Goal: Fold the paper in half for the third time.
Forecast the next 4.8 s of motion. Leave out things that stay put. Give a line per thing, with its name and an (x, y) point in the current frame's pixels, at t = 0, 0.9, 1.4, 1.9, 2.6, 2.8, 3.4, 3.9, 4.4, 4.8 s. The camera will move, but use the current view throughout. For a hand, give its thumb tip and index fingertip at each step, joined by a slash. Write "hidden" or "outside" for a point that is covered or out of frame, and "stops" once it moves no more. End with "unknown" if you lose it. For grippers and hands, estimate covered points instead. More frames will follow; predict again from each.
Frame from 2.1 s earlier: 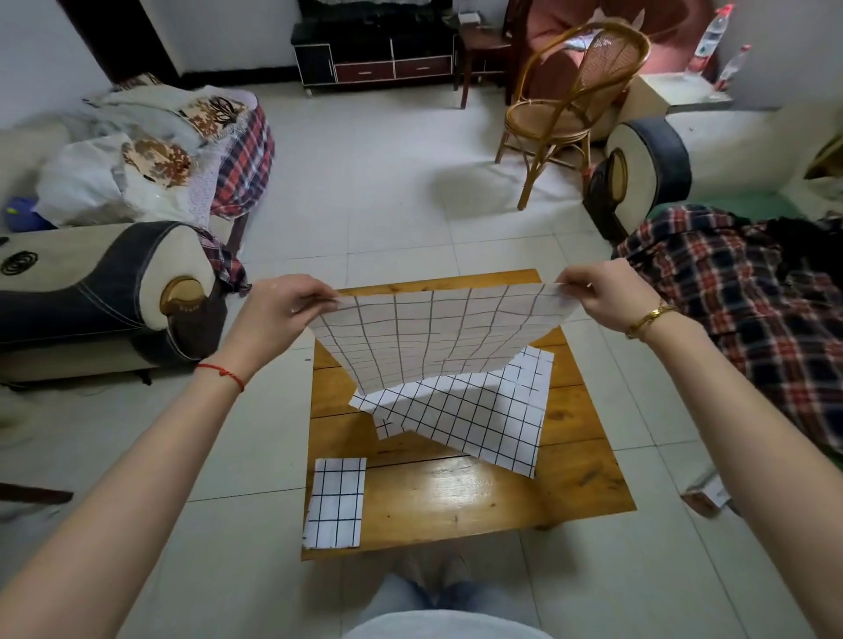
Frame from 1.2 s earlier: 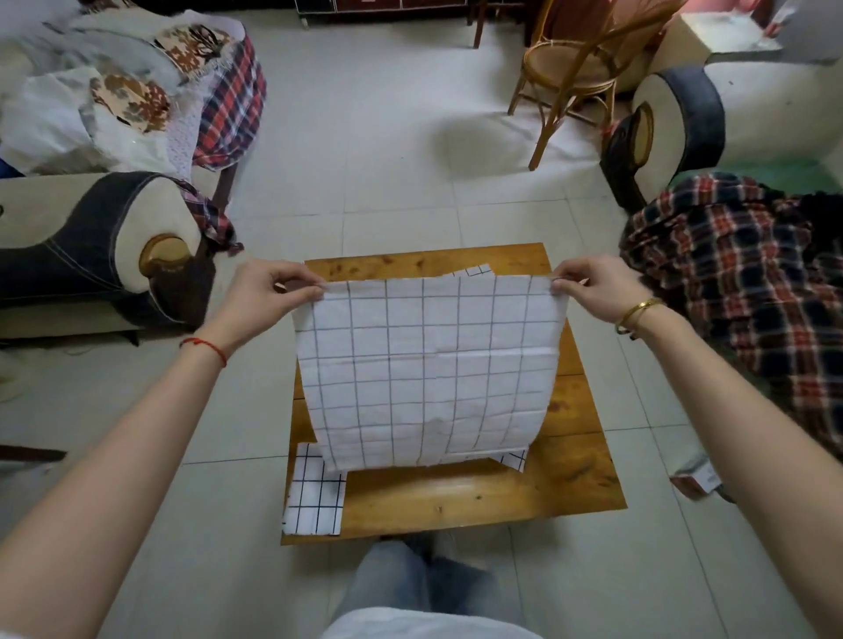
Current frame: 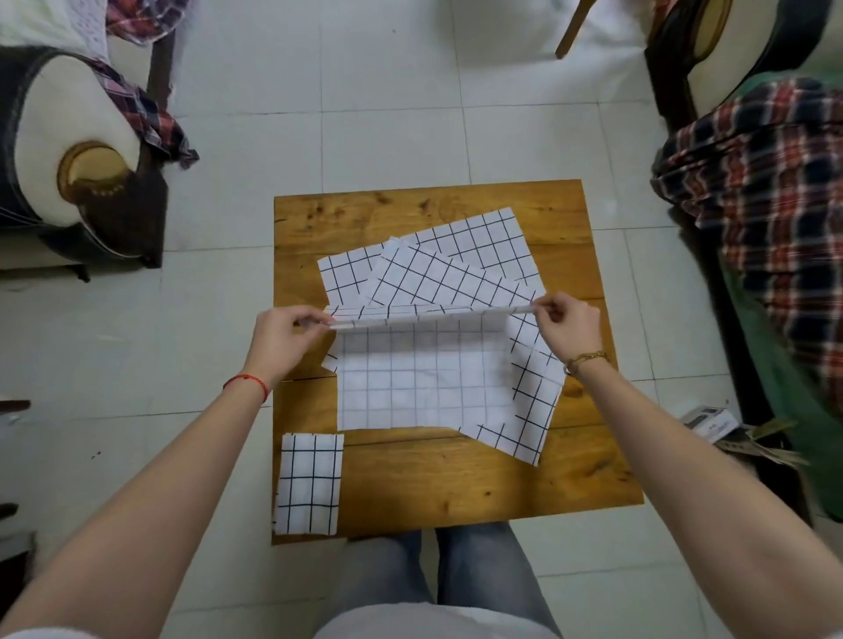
left hand: (327, 323)/(333, 319) (346, 387)/(355, 374) (389, 348)/(388, 320) (379, 356)/(375, 324) (363, 352)/(355, 319) (364, 352)/(354, 319) (365, 355)/(357, 320) (348, 364)/(331, 369) (347, 366)/(338, 375) (350, 371)/(329, 359)
right hand: (541, 307)/(533, 309) (498, 373)/(499, 373) (410, 346)/(410, 319) (412, 345)/(415, 318) (386, 348)/(385, 321) (425, 346)/(428, 319) (482, 338)/(495, 313) (425, 373)/(422, 339) (424, 371)/(420, 337) (425, 372)/(422, 344)

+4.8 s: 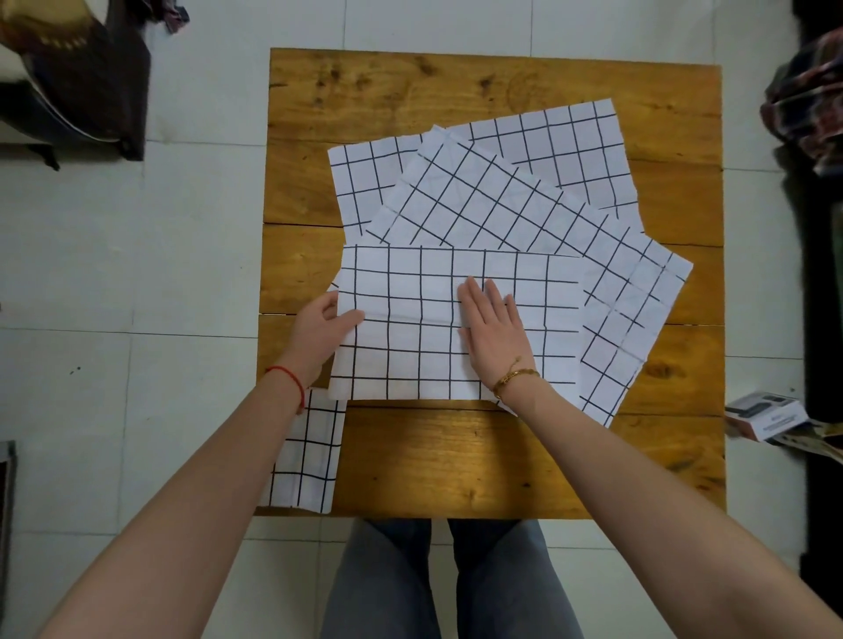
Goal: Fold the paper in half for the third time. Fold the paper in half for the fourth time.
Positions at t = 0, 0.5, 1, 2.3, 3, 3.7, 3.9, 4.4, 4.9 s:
white grid-patterned sheet: (458, 324) (471, 326) (507, 321) stops
left hand: (365, 312)/(337, 292) (425, 316)/(405, 258) (541, 336)/(516, 279) (440, 297)/(455, 246) (438, 295)/(455, 247) (416, 354)/(449, 313) (408, 397)/(446, 357) (420, 387)/(447, 349) (441, 327)/(433, 312)
right hand: (465, 324)/(465, 285) (439, 329)/(449, 279) (576, 284)/(574, 325) (465, 284)/(464, 245) (543, 284)/(557, 249) (487, 295)/(485, 259) (486, 297)/(484, 261) (514, 271)/(512, 246) (560, 288)/(569, 291)

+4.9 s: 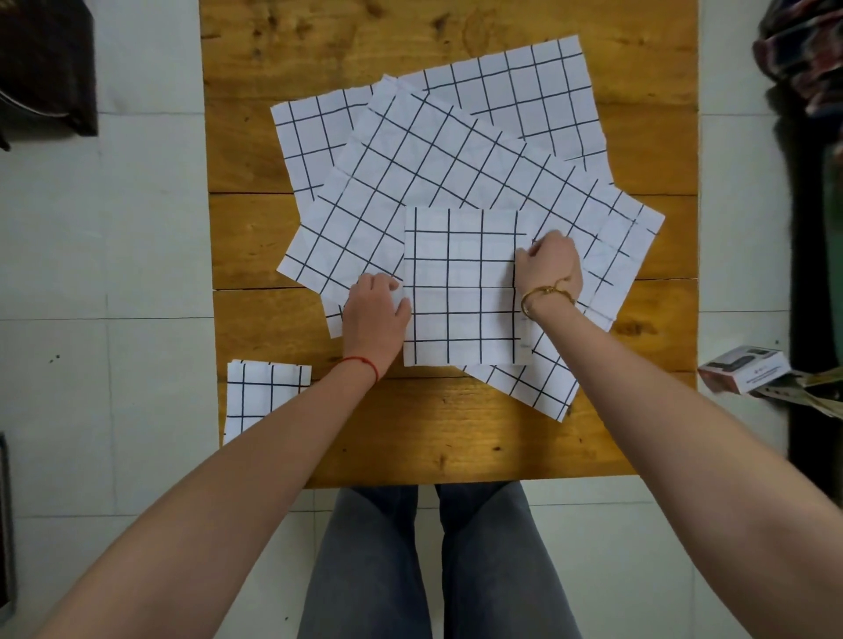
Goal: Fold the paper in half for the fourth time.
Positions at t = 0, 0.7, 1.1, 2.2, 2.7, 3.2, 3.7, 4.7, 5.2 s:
white grid-patterned sheet: (466, 286) (465, 284) (458, 271) (479, 288) (461, 298) (460, 295) (455, 293) (458, 299) (460, 301)
left hand: (402, 294)/(395, 278) (412, 288)/(394, 280) (407, 278)/(387, 250) (403, 253)/(389, 260) (403, 314)/(388, 259) (393, 312)/(396, 261) (389, 310)/(393, 260) (388, 365)/(402, 317) (397, 337)/(398, 312)
right hand: (526, 247)/(537, 250) (524, 281)/(530, 291) (518, 277)/(531, 257) (545, 253)/(543, 257) (514, 278)/(515, 255) (424, 295)/(418, 255) (496, 296)/(505, 259) (468, 365)/(469, 324) (502, 290)/(498, 283)

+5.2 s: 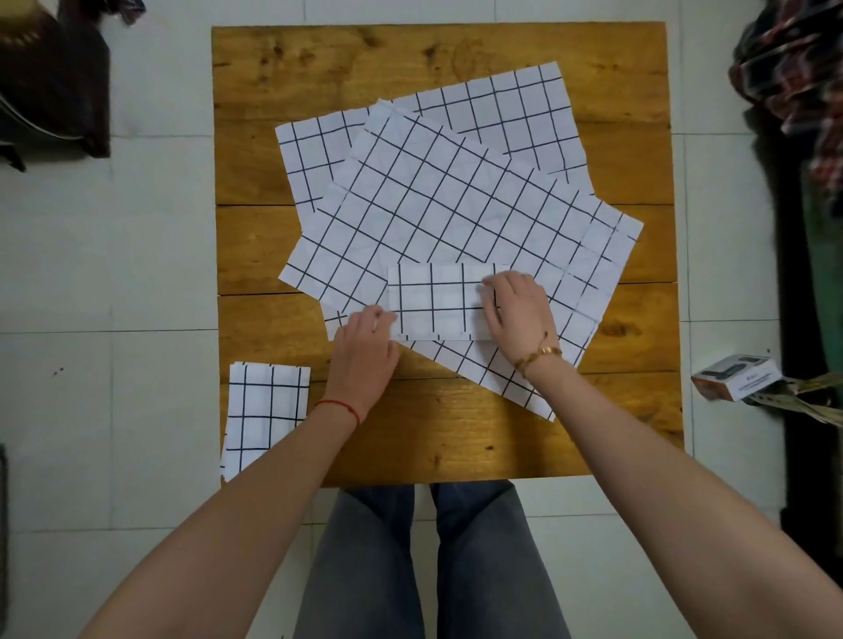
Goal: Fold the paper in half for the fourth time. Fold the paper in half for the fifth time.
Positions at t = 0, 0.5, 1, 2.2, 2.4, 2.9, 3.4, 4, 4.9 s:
white grid-patterned sheet: (450, 302) (448, 303) (428, 301) (349, 417) (345, 416) stops
white grid-patterned sheet: (464, 249) (464, 249) (464, 249) (464, 249) (464, 249) (464, 249) (464, 249) (469, 255) (501, 257)
left hand: (391, 338)/(392, 314) (398, 320)/(386, 316) (377, 300)/(362, 290) (311, 376)/(322, 362) (301, 375)/(312, 362) (299, 368)/(306, 353) (304, 305)/(315, 289) (290, 290)/(301, 268) (338, 257)/(329, 187)
right hand: (490, 292)/(487, 286) (471, 266)/(461, 258) (467, 285)/(467, 275) (380, 418)/(384, 422) (373, 411)/(379, 415) (374, 403)/(384, 416) (410, 328)/(417, 329) (335, 296)/(345, 279) (406, 281)/(405, 277)

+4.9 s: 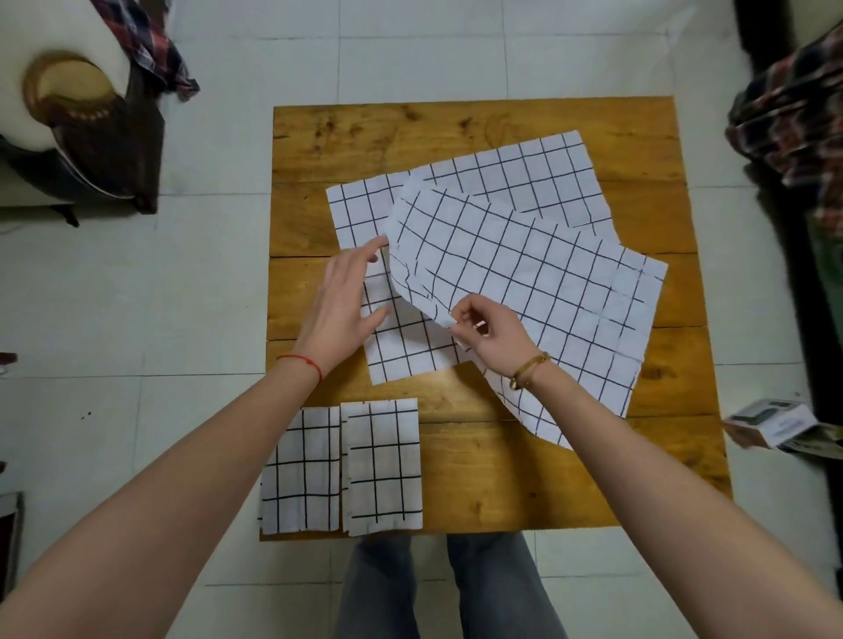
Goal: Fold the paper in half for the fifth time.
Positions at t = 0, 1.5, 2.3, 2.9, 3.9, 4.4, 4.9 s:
white grid-patterned sheet: (533, 303) (669, 189) (568, 180) (504, 222) (475, 248) (472, 263) (472, 307)
left hand: (389, 305)/(386, 242) outside unknown
right hand: (452, 327)/(453, 323) outside outside outside (683, 79)/(669, 80) (644, 216)/(636, 206) (621, 312)/(603, 300)

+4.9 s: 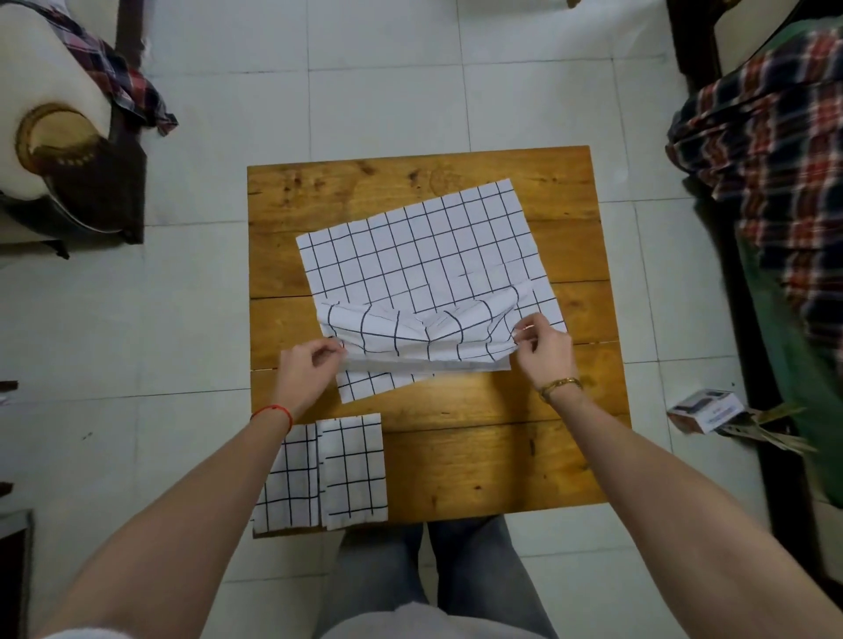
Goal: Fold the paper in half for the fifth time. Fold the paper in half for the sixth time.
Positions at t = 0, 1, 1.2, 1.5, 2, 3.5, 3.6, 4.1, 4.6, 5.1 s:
white grid-patterned sheet: (424, 332) (418, 320) (419, 307) (418, 295) (417, 296) (416, 304) stops
left hand: (338, 355)/(345, 353) (331, 281)/(334, 291) (332, 263)/(334, 280) (341, 251)/(324, 260) (355, 281)/(328, 255) (362, 286)/(351, 252) (360, 286)/(351, 251) stops
right hand: (530, 340)/(517, 331) (519, 277)/(526, 297) (519, 258)/(524, 279) (508, 240)/(510, 252) (492, 266)/(504, 263) (394, 278)/(400, 247) (383, 278)/(388, 247) (386, 278)/(385, 252) (476, 272)/(486, 247) (477, 268)/(487, 243)

